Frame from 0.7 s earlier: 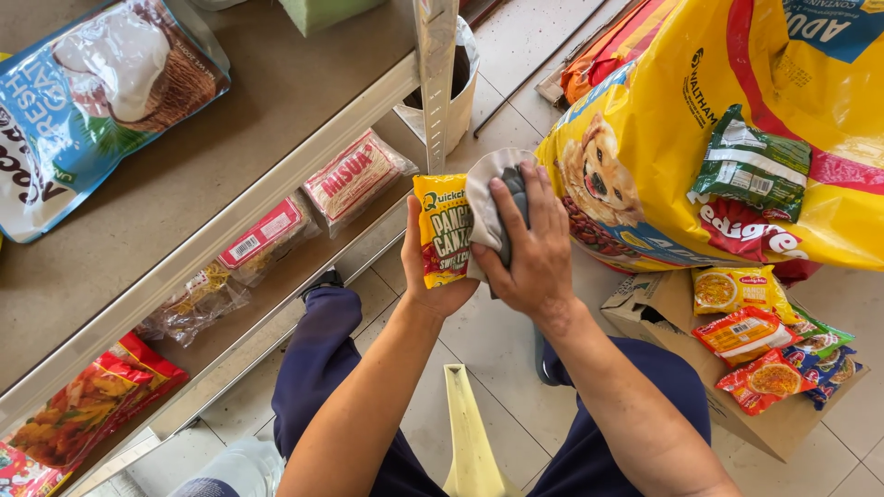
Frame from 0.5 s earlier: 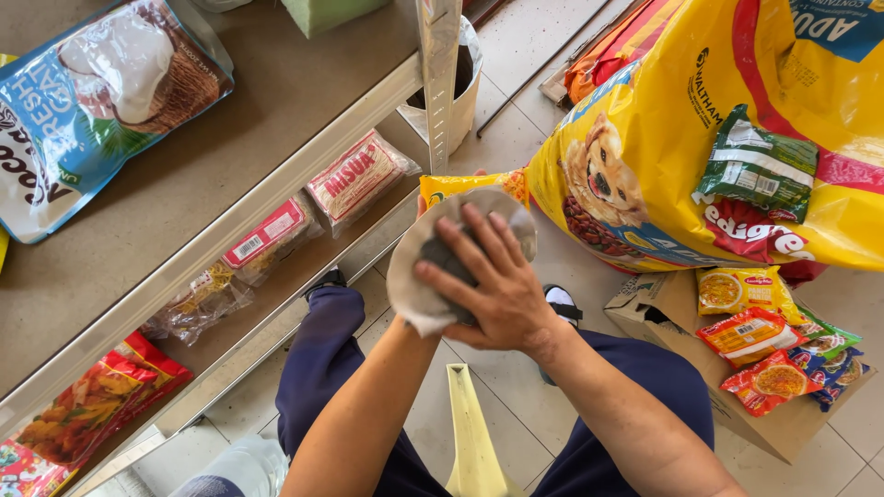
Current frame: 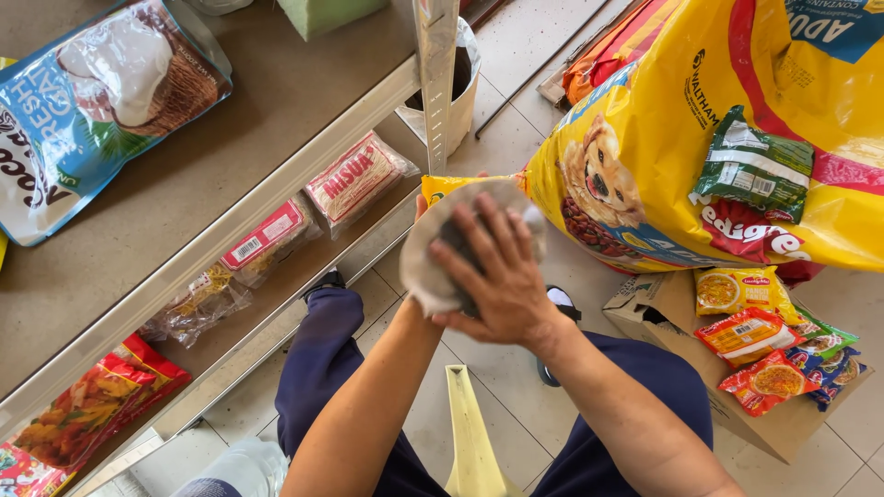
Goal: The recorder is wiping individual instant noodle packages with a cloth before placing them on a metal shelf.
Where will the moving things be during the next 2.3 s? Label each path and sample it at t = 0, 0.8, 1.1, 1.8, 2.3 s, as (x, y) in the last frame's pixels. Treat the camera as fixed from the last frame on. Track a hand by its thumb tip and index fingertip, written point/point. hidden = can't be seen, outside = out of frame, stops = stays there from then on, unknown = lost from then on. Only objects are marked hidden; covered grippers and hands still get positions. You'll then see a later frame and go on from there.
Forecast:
yellow instant noodle packet: (467, 221) (450, 225) (457, 218) (449, 226) (448, 229)
grey wiping cloth: (467, 248) (487, 218) (461, 252) (473, 215) (483, 214)
left hand: (415, 199)/(477, 185) (402, 198)/(465, 178) (409, 199)/(458, 186) (423, 205)/(469, 182) (416, 212)/(469, 180)
right hand: (430, 315)/(433, 242) (472, 254)/(501, 193) (440, 306)/(441, 245) (456, 248)/(491, 181) (465, 244)/(503, 174)

